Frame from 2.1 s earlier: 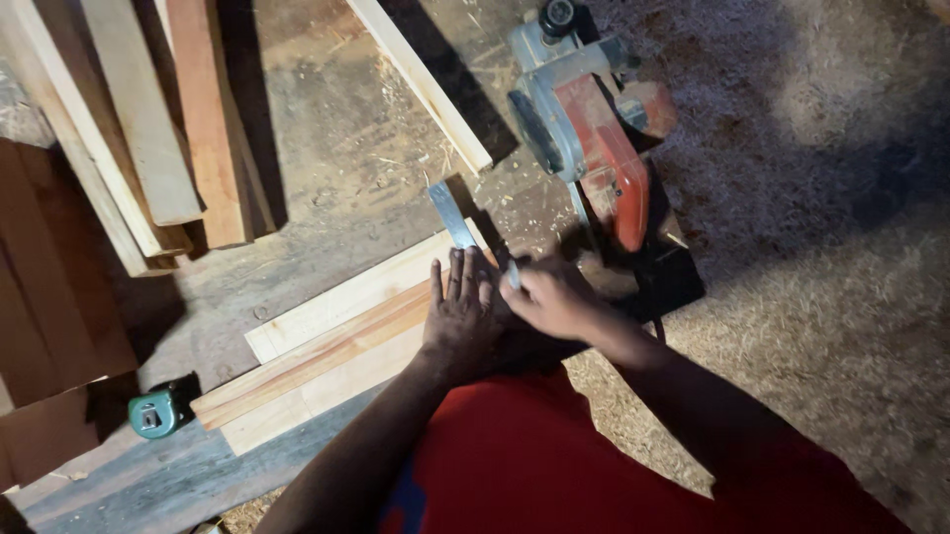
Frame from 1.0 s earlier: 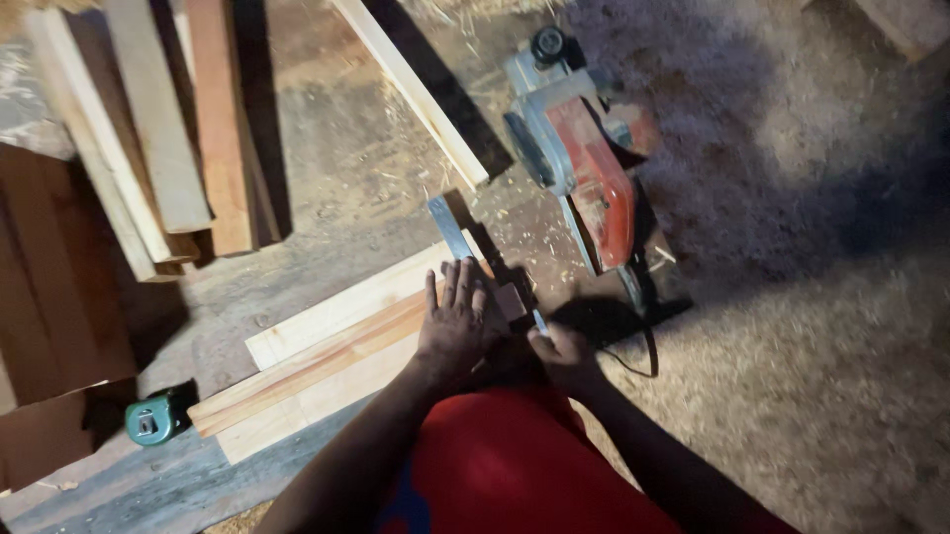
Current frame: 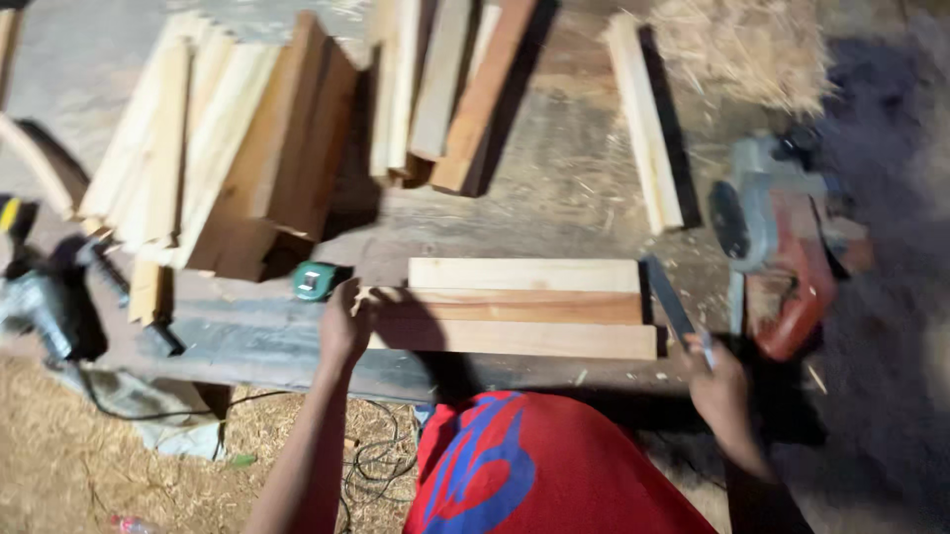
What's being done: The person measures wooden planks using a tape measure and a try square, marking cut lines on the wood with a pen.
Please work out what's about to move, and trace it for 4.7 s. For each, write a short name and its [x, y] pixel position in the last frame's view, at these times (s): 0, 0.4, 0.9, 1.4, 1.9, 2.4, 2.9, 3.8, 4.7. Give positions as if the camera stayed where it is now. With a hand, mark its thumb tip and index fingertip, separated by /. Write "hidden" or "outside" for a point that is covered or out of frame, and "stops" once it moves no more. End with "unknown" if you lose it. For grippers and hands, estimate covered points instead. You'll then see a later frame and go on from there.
metal try square: [672, 304] [666, 281] [661, 285] [656, 289] [694, 282] [728, 209] [688, 262] [641, 264] [678, 278]
pen: [705, 347] [665, 285] [650, 272] [685, 302] [689, 190] [720, 250] [706, 297] [653, 269] [677, 287]
short pale wooden plank: [524, 274] [524, 274] [525, 291] [520, 282] [557, 227] [604, 81] [633, 74] stops
streaked brown wooden plank: [502, 306] [513, 321] [510, 315] [484, 313] [536, 270] [592, 149] [646, 109] stops
short pale wooden plank: [644, 125] [644, 125] [644, 125] [644, 125] [667, 115] [710, 170] [635, 219] [516, 274] [530, 297]
left hand: [373, 308]/[355, 275] [382, 309]/[378, 291] [391, 315]/[387, 295] [501, 333]/[516, 270] [514, 325]/[509, 245] [616, 134]/[574, 92] [570, 149]/[566, 129] [409, 263]/[404, 255] [411, 297]/[423, 282]
right hand: [694, 350]/[691, 341] [657, 297]/[666, 275] [641, 281]/[651, 270] [673, 305]/[671, 297] [666, 200]/[694, 177] [698, 254]/[694, 261] [679, 310]/[670, 294] [624, 272]/[632, 276] [652, 303]/[665, 296]

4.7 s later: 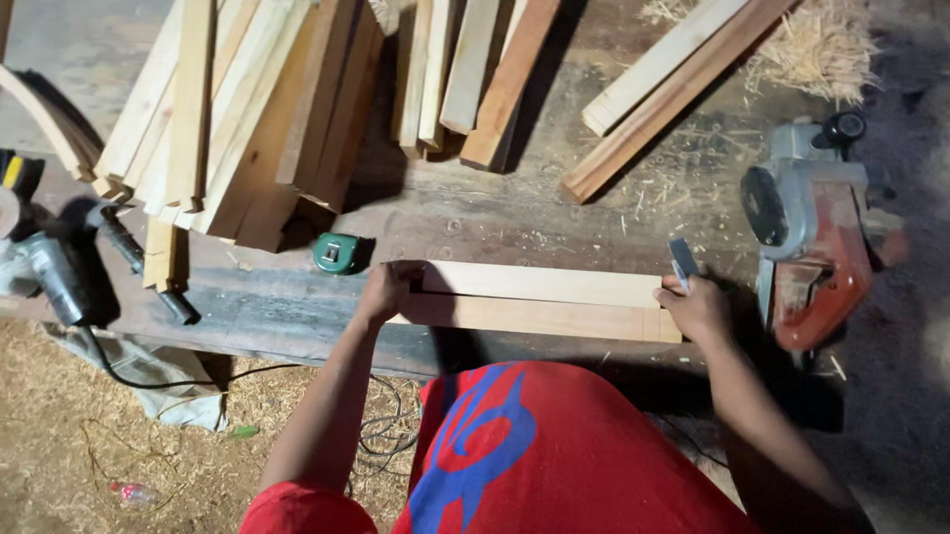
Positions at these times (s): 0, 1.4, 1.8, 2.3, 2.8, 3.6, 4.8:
metal try square: [684, 267] [685, 267] [686, 282] [689, 281] [687, 286] [681, 276] [679, 278]
pen: [683, 276] [689, 282] [709, 308] [718, 324] [703, 318] [701, 309] [700, 306]
reddish-orange wooden plank: [512, 71] [512, 71] [512, 71] [489, 114] [502, 216] [494, 212] [511, 235]
left hand: [407, 279]/[420, 263] [409, 289]/[413, 276] [464, 214]/[437, 186] [461, 206]/[485, 223] [441, 298]/[479, 305] [461, 321]/[423, 279] [434, 329]/[411, 284]
right hand: [657, 292]/[670, 285] [661, 295]/[669, 289] [680, 306]/[682, 301] [692, 321]/[691, 314] [672, 314]/[672, 305] [670, 308]/[669, 300] [671, 300]/[672, 292]

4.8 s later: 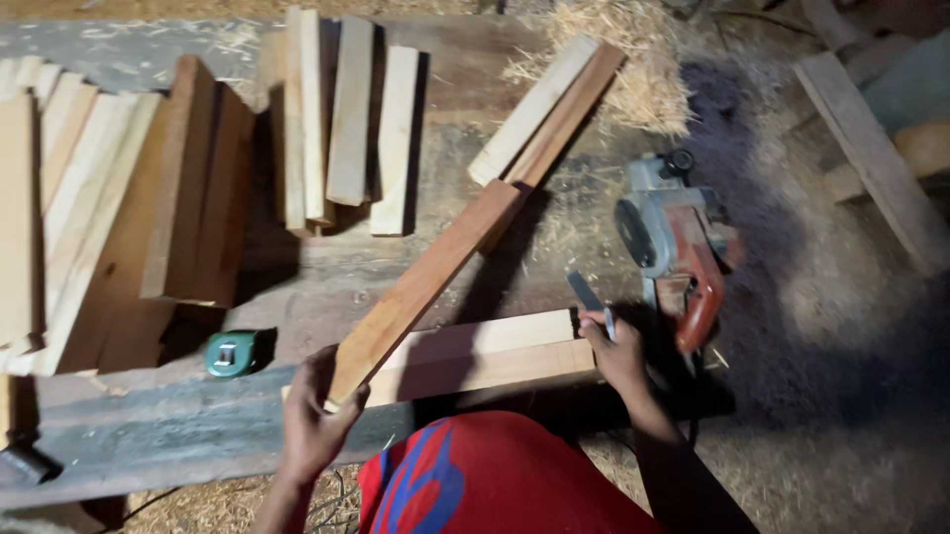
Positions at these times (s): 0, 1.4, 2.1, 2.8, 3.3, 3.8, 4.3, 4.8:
metal try square: [589, 301] [567, 280] [585, 311] [618, 336] [593, 323] [520, 303] [516, 314] [521, 299]
pen: [610, 323] [570, 283] [606, 310] [649, 366] [641, 368] [556, 361] stops
reddish-orange wooden plank: [422, 291] [451, 301] stops
left hand: [366, 389]/[337, 347] [347, 334]/[351, 297] [335, 339]/[323, 306] [476, 382]/[468, 333] [472, 380]/[455, 329] [528, 411]/[541, 346] [498, 360]/[486, 284] [521, 385]/[521, 321]
right hand: [585, 322]/[585, 315] [558, 293]/[565, 272] [595, 323]/[611, 301] [635, 386]/[658, 363] [625, 371]/[627, 364] [538, 369]/[533, 369] [532, 372]/[529, 382] [539, 366]/[537, 379]

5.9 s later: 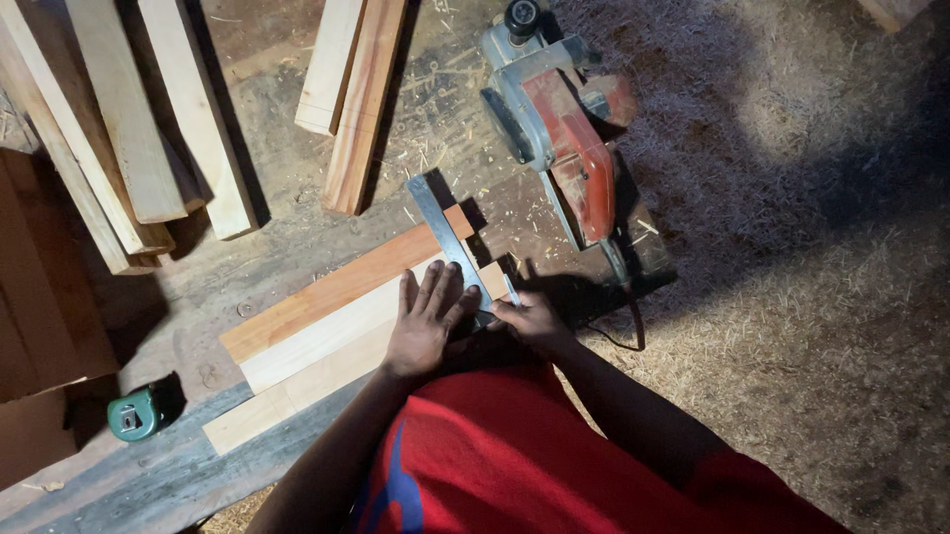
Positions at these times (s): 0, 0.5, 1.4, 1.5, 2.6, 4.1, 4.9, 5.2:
metal try square: [453, 249] [452, 249] [440, 242] [439, 245] [426, 241] stops
pen: [511, 291] [509, 292] [433, 278] [427, 276] [423, 273] stops
left hand: [472, 340]/[472, 287] [473, 341]/[472, 288] [443, 333]/[443, 287] [441, 333]/[444, 289] [437, 330]/[443, 294] [428, 328]/[433, 296] stops
right hand: [494, 307]/[487, 305] [494, 307]/[486, 307] [420, 265]/[410, 243] [407, 264]/[411, 230] [405, 265]/[414, 232] [396, 271]/[405, 236] stops

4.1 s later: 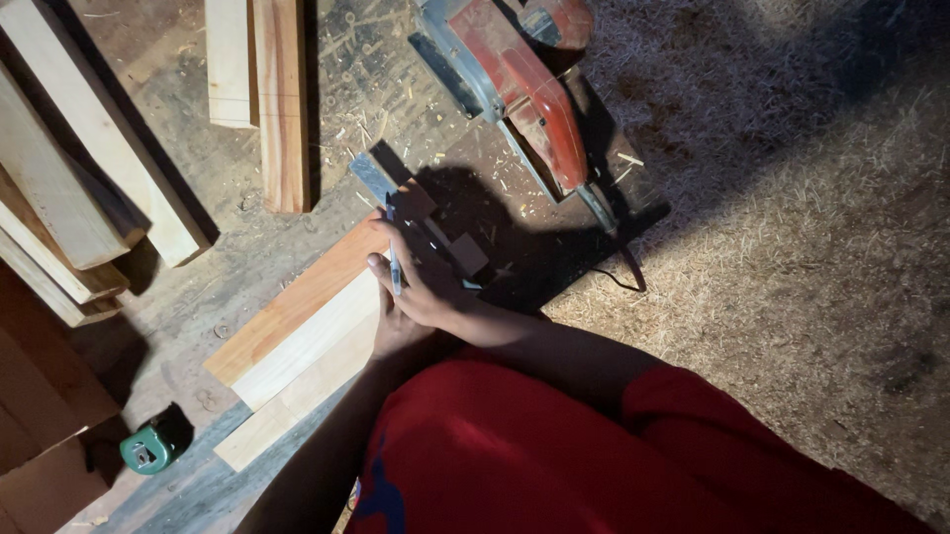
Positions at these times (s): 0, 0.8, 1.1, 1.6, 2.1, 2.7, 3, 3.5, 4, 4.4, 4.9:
pen: [393, 258] [393, 258] [395, 259] [397, 257] [399, 256] [473, 227] [392, 252] [468, 222] [448, 215] [447, 217] [472, 253]
left hand: [433, 305]/[432, 274] [430, 305]/[433, 275] [430, 306]/[432, 274] [432, 300]/[430, 272] [436, 308]/[434, 272] [460, 300]/[457, 263] [399, 278]/[410, 250] [462, 313]/[449, 259] [467, 312]/[450, 253] stops
right hand: [371, 259]/[376, 222] [371, 261]/[374, 224] [372, 260]/[376, 223] [374, 260]/[377, 222] [378, 261]/[379, 227] [444, 211]/[429, 188] [375, 245]/[383, 202] [446, 217]/[437, 201] [427, 214]/[418, 196] [425, 213]/[416, 197] [453, 253]/[445, 240]

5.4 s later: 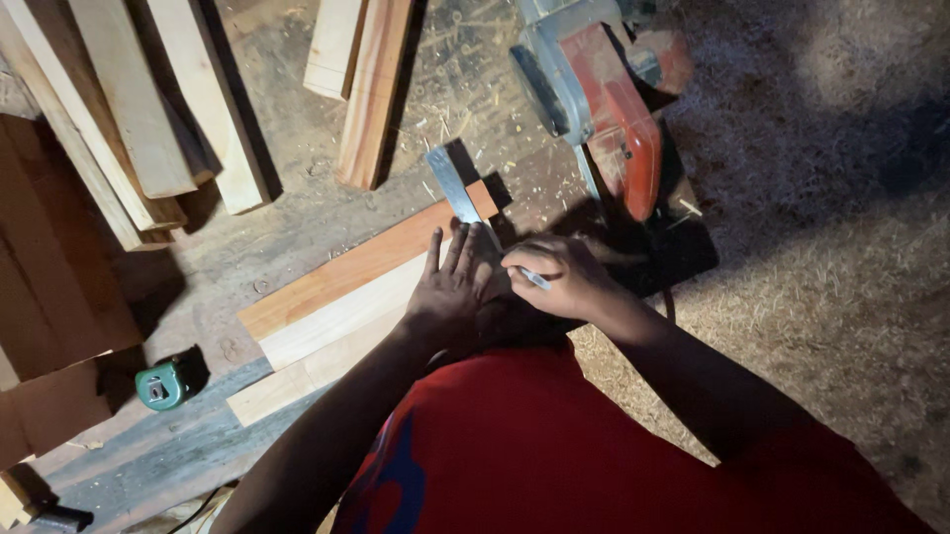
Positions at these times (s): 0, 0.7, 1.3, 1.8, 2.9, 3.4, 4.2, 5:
metal try square: [466, 212] [467, 223] [472, 237] [475, 230] [464, 216] [461, 214] [461, 218] [465, 220]
pen: [530, 276] [520, 266] [476, 176] [573, 289] [526, 265] [525, 268] [524, 272] [445, 254]
left hand: [498, 302]/[479, 260] [480, 271]/[478, 240] [471, 278]/[471, 239] [466, 273]/[472, 231] [486, 315]/[474, 255] [493, 314]/[479, 251] [474, 303]/[477, 256] [466, 300]/[471, 261]
right hand: [513, 274]/[508, 263] [507, 269]/[510, 268] [466, 189]/[469, 188] [534, 290]/[530, 283] [511, 286]/[506, 292] [507, 285]/[500, 291] [508, 284]/[501, 290] [424, 244]/[441, 202]

